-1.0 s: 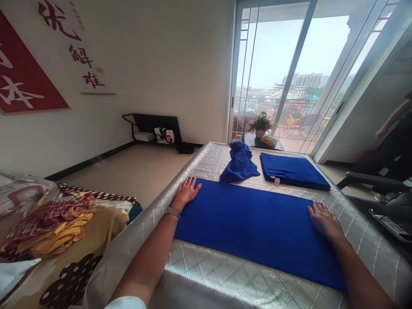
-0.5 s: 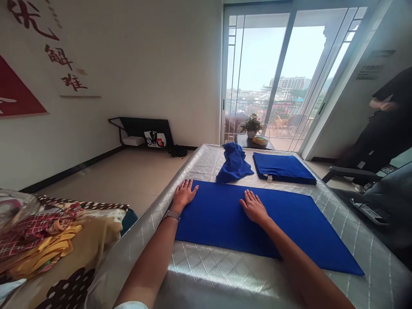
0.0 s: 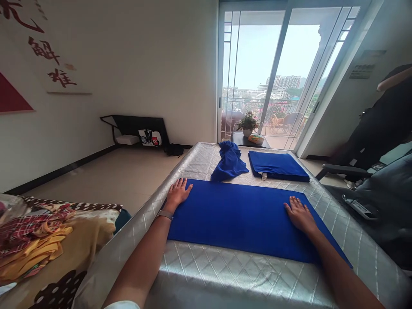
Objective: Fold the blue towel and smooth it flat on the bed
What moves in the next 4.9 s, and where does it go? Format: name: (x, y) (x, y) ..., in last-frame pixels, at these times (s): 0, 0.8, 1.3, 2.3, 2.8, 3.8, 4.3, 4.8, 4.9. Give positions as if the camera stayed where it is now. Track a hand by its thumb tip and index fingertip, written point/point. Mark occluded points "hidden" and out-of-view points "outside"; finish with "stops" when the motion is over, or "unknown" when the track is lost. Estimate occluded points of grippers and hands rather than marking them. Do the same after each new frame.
right hand: (285, 205)/(290, 198) (295, 204)/(300, 199) (295, 205)/(299, 199) (259, 196)/(260, 188) (294, 197)/(298, 192) (294, 197)/(297, 192) (299, 199)/(300, 192) (233, 206)/(239, 195) (237, 208)/(243, 197)

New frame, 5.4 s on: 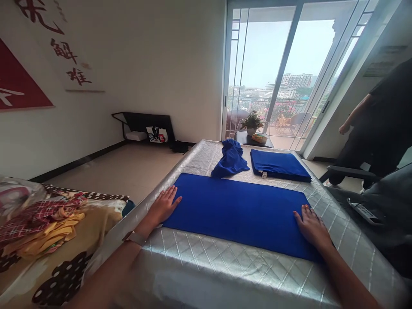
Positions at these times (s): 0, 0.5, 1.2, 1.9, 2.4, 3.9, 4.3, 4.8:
left hand: (180, 198)/(176, 188) (241, 223)/(241, 206) (182, 211)/(175, 197) (180, 211)/(175, 198) (192, 206)/(186, 194) (184, 195)/(178, 186) stops
right hand: (296, 214)/(304, 206) (296, 214)/(303, 206) (288, 213)/(290, 203) (284, 229)/(287, 216) (308, 233)/(313, 222) (253, 200)/(254, 191) (245, 192)/(248, 186) (294, 198)/(298, 193)

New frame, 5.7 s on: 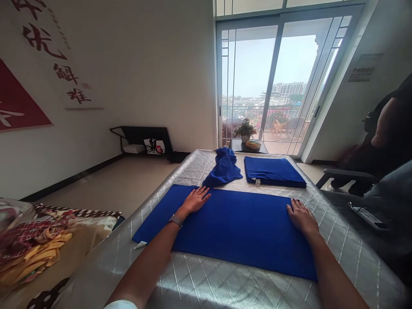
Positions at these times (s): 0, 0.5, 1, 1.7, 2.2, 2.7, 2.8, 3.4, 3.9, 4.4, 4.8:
left hand: (210, 196)/(209, 189) (182, 191)/(179, 185) (184, 190)/(181, 185) (183, 192)/(180, 185) (182, 192)/(179, 185) (234, 201)/(231, 191) (233, 202)/(230, 193) (182, 192)/(177, 187) stops
right hand: (289, 205)/(292, 199) (290, 206)/(295, 200) (260, 202)/(262, 195) (281, 206)/(286, 198) (285, 205)/(289, 198) unknown

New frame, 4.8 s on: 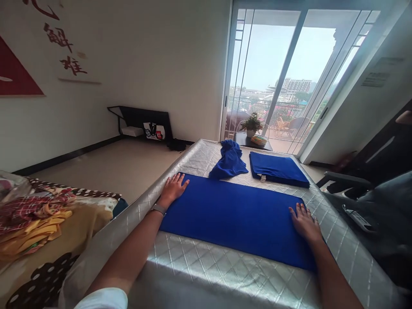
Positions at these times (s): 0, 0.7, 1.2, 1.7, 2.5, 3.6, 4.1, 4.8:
left hand: (188, 182)/(183, 175) (219, 209)/(219, 196) (174, 209)/(169, 196) (174, 209)/(170, 196) (171, 210)/(168, 197) (230, 202)/(227, 192) (217, 189)/(214, 182) (198, 183)/(194, 176)
right hand: (291, 211)/(298, 205) (291, 210)/(297, 205) (293, 210)/(299, 205) (226, 220)/(232, 205) (307, 241)/(311, 228) (312, 246)/(313, 232) (313, 246)/(314, 232) (252, 203)/(253, 195)

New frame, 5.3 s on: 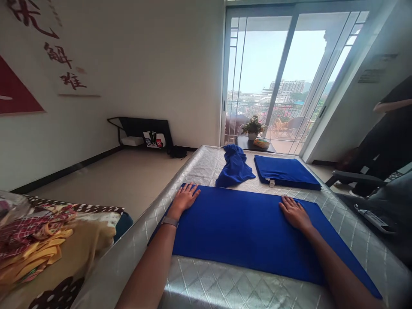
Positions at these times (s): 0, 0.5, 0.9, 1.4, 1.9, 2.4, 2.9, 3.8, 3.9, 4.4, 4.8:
right hand: (280, 205)/(281, 196) (304, 208)/(307, 201) (304, 207)/(307, 201) (304, 207)/(307, 201) (304, 208)/(307, 201) (269, 204)/(270, 195) (283, 207)/(282, 198) (306, 208)/(309, 201) (306, 208)/(309, 201) (306, 208)/(310, 202) (276, 207)/(273, 197)

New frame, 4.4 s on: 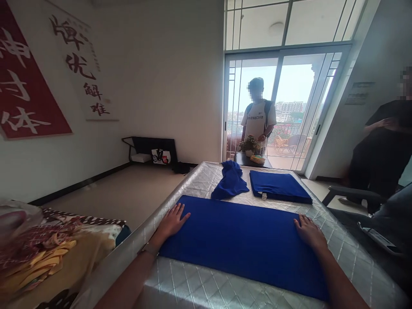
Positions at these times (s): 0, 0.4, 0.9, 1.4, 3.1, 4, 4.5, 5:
left hand: (188, 214)/(182, 205) (189, 214)/(183, 205) (189, 214)/(184, 205) (187, 211)/(183, 201) (164, 244)/(170, 231) (362, 307)/(351, 304) outside unknown
right hand: (296, 220)/(301, 214) (264, 217)/(263, 208) (260, 231)/(263, 219) (307, 238)/(311, 228) unknown

